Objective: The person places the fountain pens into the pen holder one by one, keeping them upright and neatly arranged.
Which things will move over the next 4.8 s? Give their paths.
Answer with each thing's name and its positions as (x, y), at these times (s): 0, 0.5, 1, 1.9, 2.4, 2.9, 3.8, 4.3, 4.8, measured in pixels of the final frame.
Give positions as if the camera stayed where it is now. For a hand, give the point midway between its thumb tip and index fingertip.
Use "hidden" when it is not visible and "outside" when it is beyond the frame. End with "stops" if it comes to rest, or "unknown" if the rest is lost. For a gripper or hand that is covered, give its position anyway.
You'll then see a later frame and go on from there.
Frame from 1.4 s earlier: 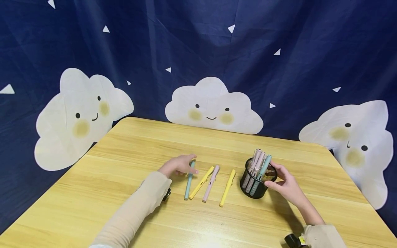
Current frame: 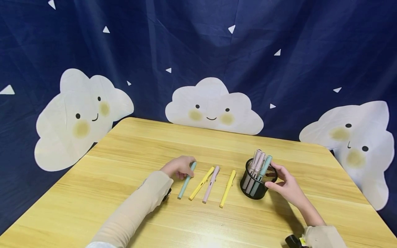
teal fountain pen: (187, 180) (188, 180) (187, 180) (190, 175) (196, 172) (197, 170) (205, 162) (212, 161) (218, 161)
left hand: (194, 169) (193, 169) (192, 167) (196, 158) (203, 155) (206, 154) (214, 149) (220, 147) (225, 147)

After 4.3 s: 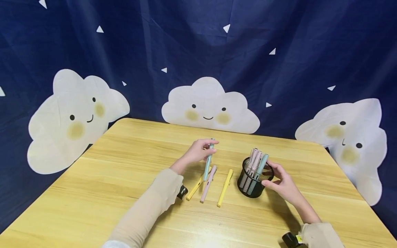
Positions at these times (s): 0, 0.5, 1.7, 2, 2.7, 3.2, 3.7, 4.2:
teal fountain pen: (208, 161) (215, 161) (229, 159) (234, 156) (242, 152) (244, 149) stops
left hand: (217, 147) (222, 146) (236, 142) (239, 141) (245, 135) (247, 132) (249, 127) (248, 131)

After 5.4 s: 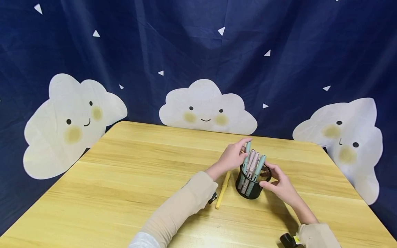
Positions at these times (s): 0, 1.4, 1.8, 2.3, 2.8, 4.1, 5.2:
teal fountain pen: (246, 162) (246, 168) (246, 174) stops
left hand: (250, 145) (250, 152) (250, 156) (247, 152) (238, 152) (216, 153) (207, 165)

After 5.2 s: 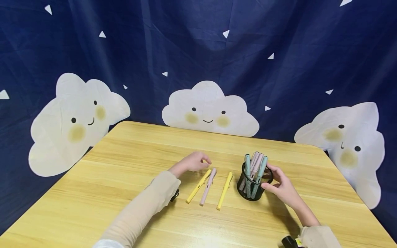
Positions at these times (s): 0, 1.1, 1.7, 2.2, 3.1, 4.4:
yellow fountain pen: (198, 186) (198, 186) (197, 185) (198, 184) (201, 179) (220, 168)
left hand: (209, 166) (207, 177) (206, 177) (206, 176) (208, 170) (226, 160)

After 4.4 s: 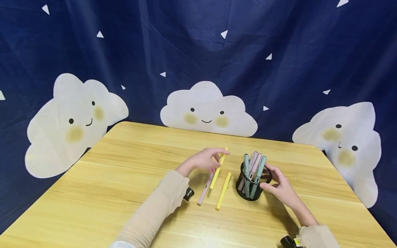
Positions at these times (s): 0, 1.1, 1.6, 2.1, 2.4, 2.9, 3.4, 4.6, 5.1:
yellow fountain pen: (218, 168) (234, 157) (238, 152) (241, 150) (242, 151) (244, 156) (244, 158) (245, 166) (246, 168)
left hand: (225, 160) (238, 147) (238, 137) (240, 136) (243, 137) (244, 142) (245, 145) (247, 151) (249, 154)

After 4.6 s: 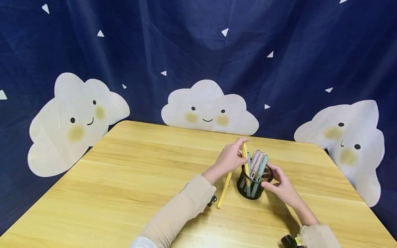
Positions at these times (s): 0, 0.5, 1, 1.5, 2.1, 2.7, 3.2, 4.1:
yellow fountain pen: (246, 165) (247, 167) (251, 174) (252, 176) stops
left hand: (248, 150) (251, 153) (253, 159) (257, 160) (253, 159) (243, 157) (236, 159) (228, 161)

